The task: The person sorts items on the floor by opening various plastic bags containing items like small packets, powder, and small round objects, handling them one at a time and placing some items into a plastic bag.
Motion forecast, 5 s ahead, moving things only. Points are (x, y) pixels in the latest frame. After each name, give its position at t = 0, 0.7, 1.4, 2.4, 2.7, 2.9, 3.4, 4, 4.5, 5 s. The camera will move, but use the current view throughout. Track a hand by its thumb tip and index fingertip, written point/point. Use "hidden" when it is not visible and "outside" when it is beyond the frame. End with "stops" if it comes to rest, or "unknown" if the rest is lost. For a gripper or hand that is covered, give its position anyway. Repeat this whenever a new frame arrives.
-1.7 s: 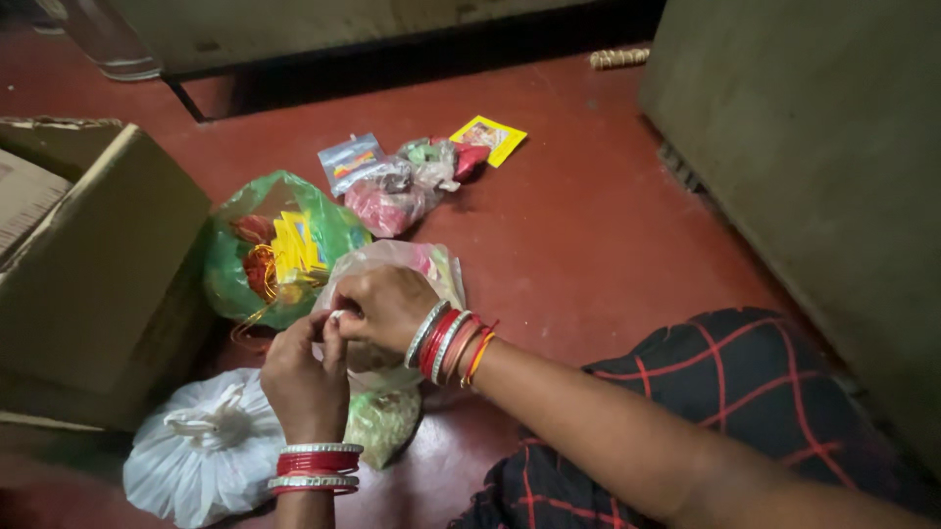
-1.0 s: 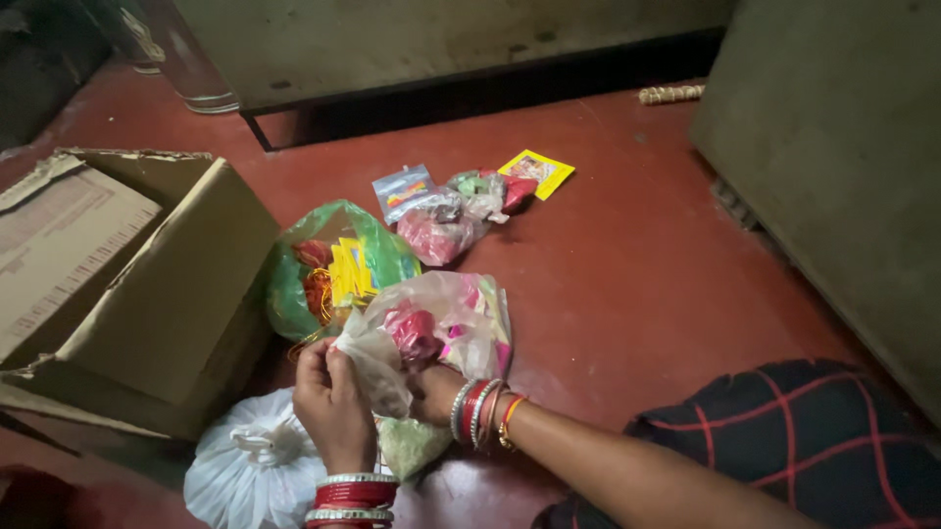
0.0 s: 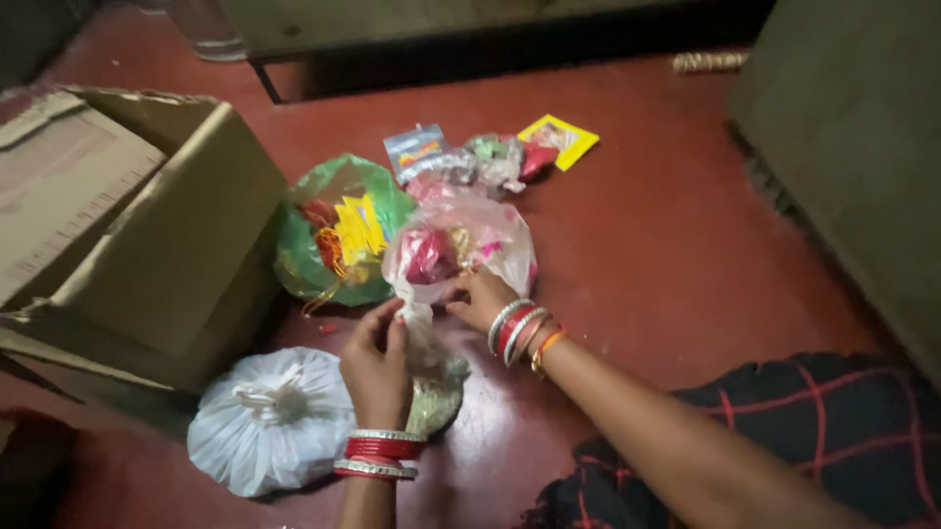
small translucent white plastic bag: (421, 335) (421, 339) (445, 353) (415, 331) (377, 330) (358, 305) (384, 324) (407, 302) (415, 328) (424, 309)
left hand: (395, 323)/(395, 308) (412, 340)/(404, 319) (418, 331)/(412, 326) (393, 284)/(387, 273) (374, 256)/(360, 247) (321, 228)/(306, 219) (347, 255)/(337, 239) (370, 257)/(352, 249) (395, 288)/(381, 276) (405, 306)/(396, 288)
right hand: (448, 312)/(436, 287) (436, 328)/(437, 306) (445, 303)/(434, 299) (393, 260)/(384, 240) (292, 257)/(317, 210) (315, 227)/(313, 213) (367, 244)/(372, 231) (380, 234)/(375, 226) (404, 291)/(405, 280) (421, 291)/(421, 282)

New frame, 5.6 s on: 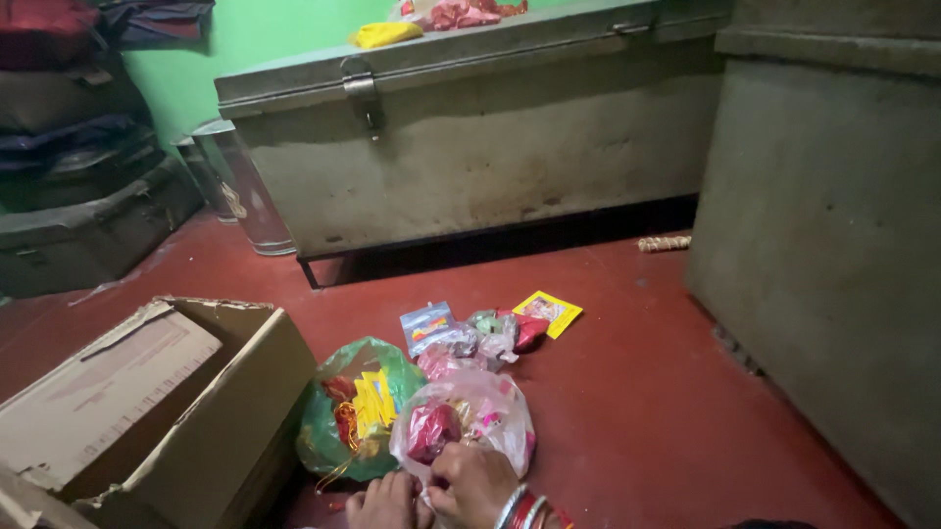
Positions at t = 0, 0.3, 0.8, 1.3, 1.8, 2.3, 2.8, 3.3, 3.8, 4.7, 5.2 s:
small translucent white plastic bag: (432, 513) outside outside outside outside outside outside outside outside (420, 517) (423, 511)
left hand: (425, 504)/(411, 479) (429, 515)/(415, 484) (440, 510)/(424, 485) (424, 496)/(415, 484) (417, 504)/(415, 477) (422, 511)/(421, 489) (416, 504)/(413, 494) (397, 489)/(395, 485) (411, 494)/(407, 494) (385, 489)/(385, 491) (393, 490)/(392, 494)
right hand: (431, 495)/(440, 482) (436, 503)/(447, 501) (439, 493)/(450, 496) (433, 483)/(431, 490) (437, 499)/(442, 499) (436, 498)/(442, 503) (431, 490)/(425, 490) (428, 482)/(428, 482) (422, 493)/(426, 499) (426, 462)/(417, 471) (421, 512)/(419, 491)

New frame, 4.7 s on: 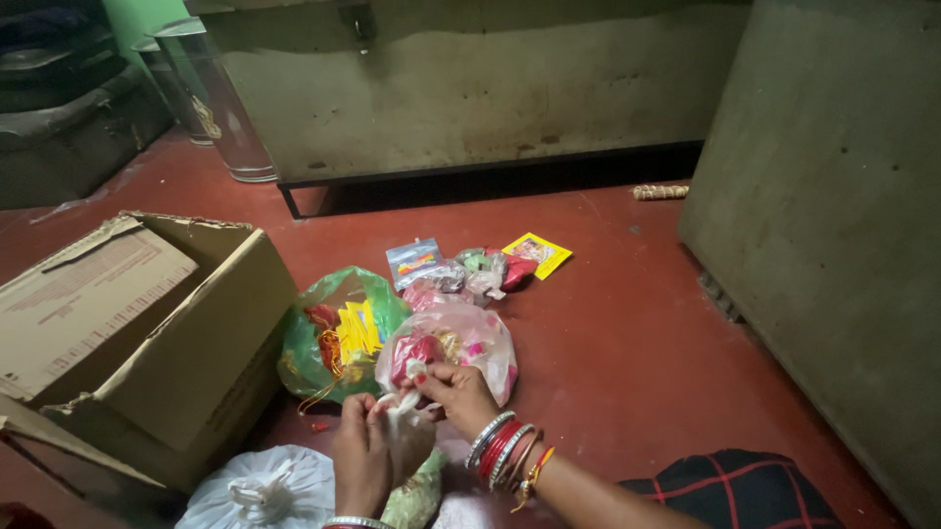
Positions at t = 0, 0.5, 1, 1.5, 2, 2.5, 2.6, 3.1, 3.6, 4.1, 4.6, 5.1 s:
small translucent white plastic bag: (409, 431) (412, 426) (421, 428) (421, 414) (423, 412) (421, 418) (419, 423) (424, 452) (427, 441) (436, 433) (438, 426) (421, 441)
small green bag of pale grains: (416, 495) (416, 495) (416, 495) (416, 495) (416, 495) (416, 495) (416, 495) (416, 495) (416, 495) (416, 495) outside outside
left hand: (375, 404)/(375, 406) (383, 405)/(382, 409) (400, 409)/(398, 408) (412, 419)/(396, 400) (394, 412)/(389, 406) (400, 413)/(397, 413) (393, 411)/(392, 414) (403, 422)/(403, 406) (405, 426)/(405, 426) (391, 439)/(385, 430) (421, 517)/(409, 507) (394, 432)/(395, 440)
right hand: (416, 380)/(407, 389) (410, 426)/(409, 408) (422, 417)/(419, 405) (422, 411)/(417, 391) (424, 406)/(420, 391) (424, 406)/(424, 396) (432, 397)/(432, 388) (420, 410)/(428, 399) (417, 432)/(417, 397) (433, 403)/(444, 390) (438, 406)/(441, 393) (448, 393)/(445, 387)

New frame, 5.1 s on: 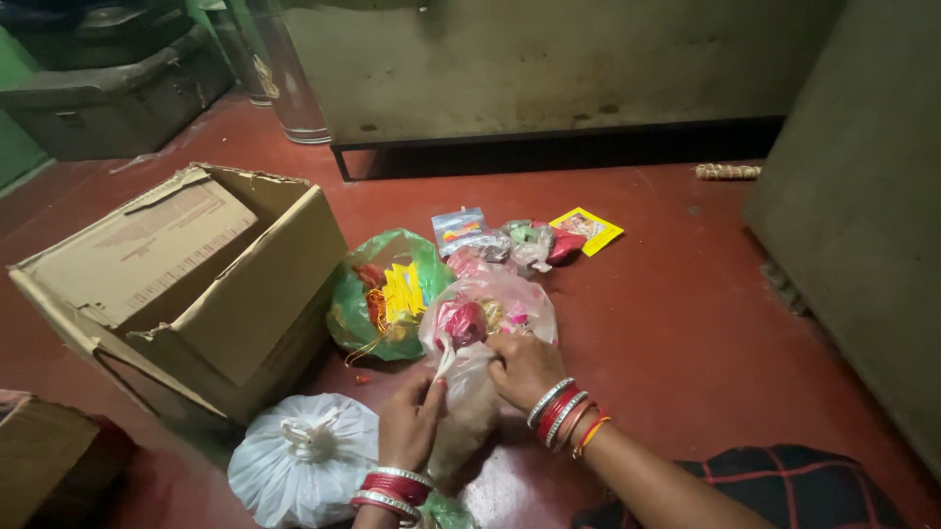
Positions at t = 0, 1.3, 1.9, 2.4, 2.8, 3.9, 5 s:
small translucent white plastic bag: (465, 404) (472, 414) (480, 425) (425, 380) (441, 416) (454, 429) (447, 435)
left hand: (439, 392)/(439, 400) (434, 383)/(444, 371) (473, 394)/(463, 387) (434, 390)/(408, 404) (424, 451)/(414, 431) (420, 444)/(418, 415) (401, 397)/(398, 398)
right hand: (495, 360)/(492, 354) (461, 372)/(464, 379) (471, 367)/(463, 364) (482, 347)/(470, 348) (501, 397)/(491, 385) (512, 413)/(502, 405) (467, 387)/(470, 381)

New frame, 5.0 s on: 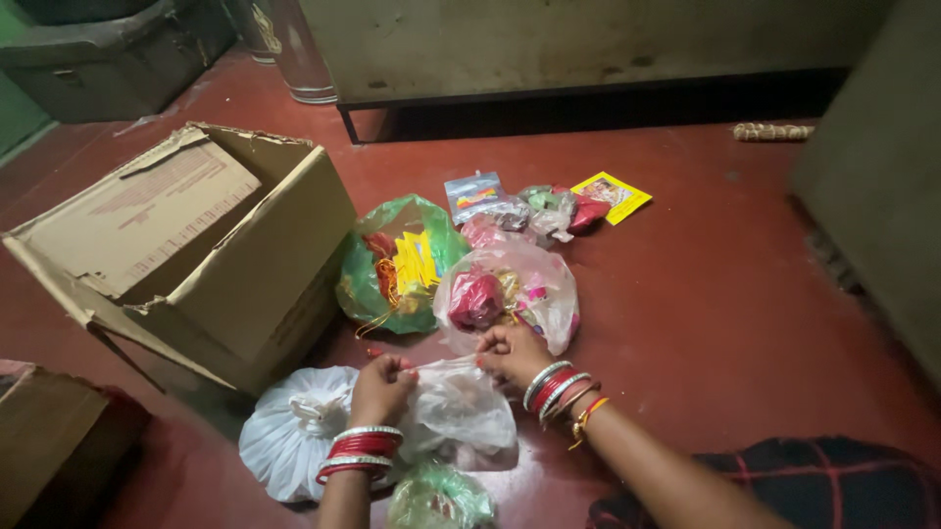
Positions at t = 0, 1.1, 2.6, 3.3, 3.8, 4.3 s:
small translucent white plastic bag: (459, 411) (457, 404) (391, 327) (445, 367) (460, 378) (466, 341)
left hand: (411, 371)/(408, 371) (441, 376)/(441, 365) (398, 368)/(396, 367) (440, 385)/(439, 359) (442, 373)/(412, 353) (408, 379)/(407, 371)
right hand: (480, 362)/(483, 355) (477, 379)/(469, 370) (480, 407)/(478, 380) (462, 401)/(474, 356) (478, 387)/(483, 373) (539, 345)/(553, 333)

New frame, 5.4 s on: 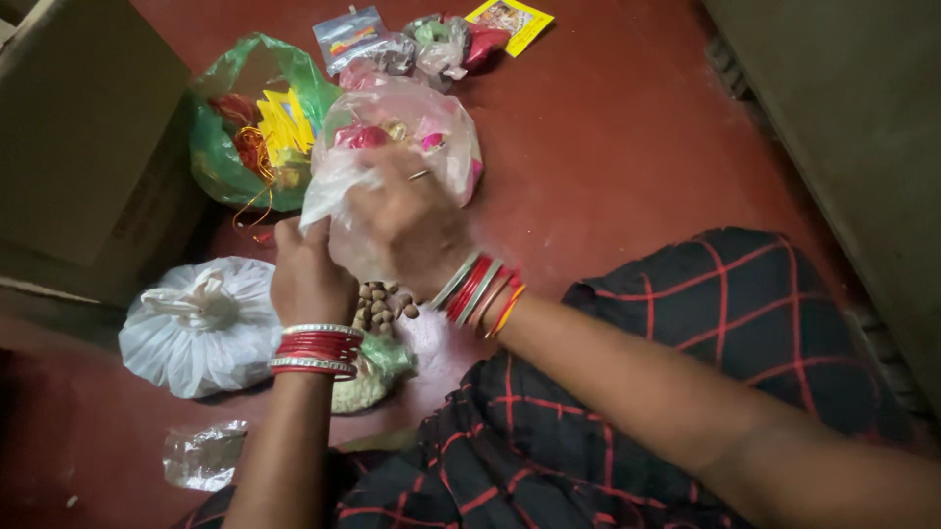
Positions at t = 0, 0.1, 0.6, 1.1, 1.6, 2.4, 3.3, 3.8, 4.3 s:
small translucent white plastic bag: (350, 213) (371, 197) (373, 215) (377, 222) (383, 200) (393, 209) stops
left hand: (329, 261)/(333, 223) (332, 260)/(335, 228) (347, 280)/(338, 242) (364, 285)/(364, 253) (364, 255)/(351, 238) (364, 260)/(349, 241) (354, 251)/(345, 235) (354, 249)/(343, 234) (362, 251)/(347, 234)
right hand: (373, 220)/(369, 193) (347, 258)/(334, 239) (395, 262)/(376, 218) (406, 296)/(413, 287) (367, 260)/(361, 256) (370, 247)/(369, 245) (395, 296)/(391, 286) (385, 293)/(381, 285) (356, 242)/(353, 238)

